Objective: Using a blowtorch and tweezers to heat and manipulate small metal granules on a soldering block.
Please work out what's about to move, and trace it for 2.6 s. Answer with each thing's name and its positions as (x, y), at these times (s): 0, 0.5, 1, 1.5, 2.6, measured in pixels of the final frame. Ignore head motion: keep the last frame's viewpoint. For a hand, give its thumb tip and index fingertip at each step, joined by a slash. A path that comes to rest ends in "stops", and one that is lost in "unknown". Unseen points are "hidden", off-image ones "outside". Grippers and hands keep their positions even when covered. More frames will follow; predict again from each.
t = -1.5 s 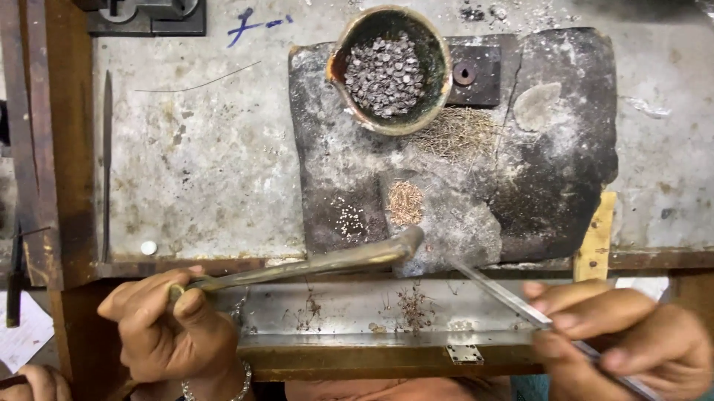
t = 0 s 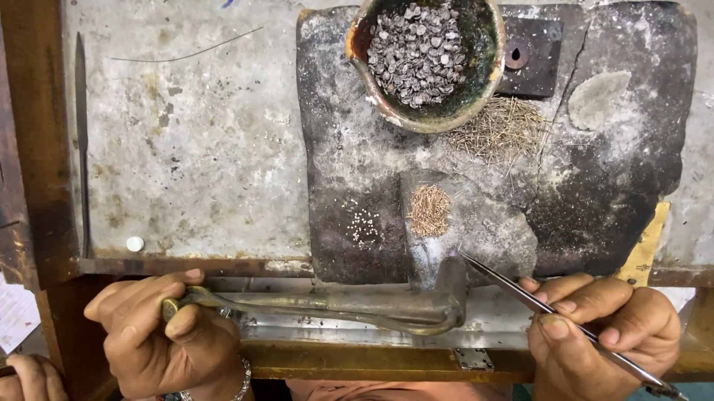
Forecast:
brass blowtorch: (329, 306) (330, 308) (330, 309) (331, 308) (301, 300)
left hand: (181, 313)/(173, 299) (183, 320)/(177, 299) (181, 318)/(172, 302) (181, 319)/(173, 302) (149, 318)/(140, 309)

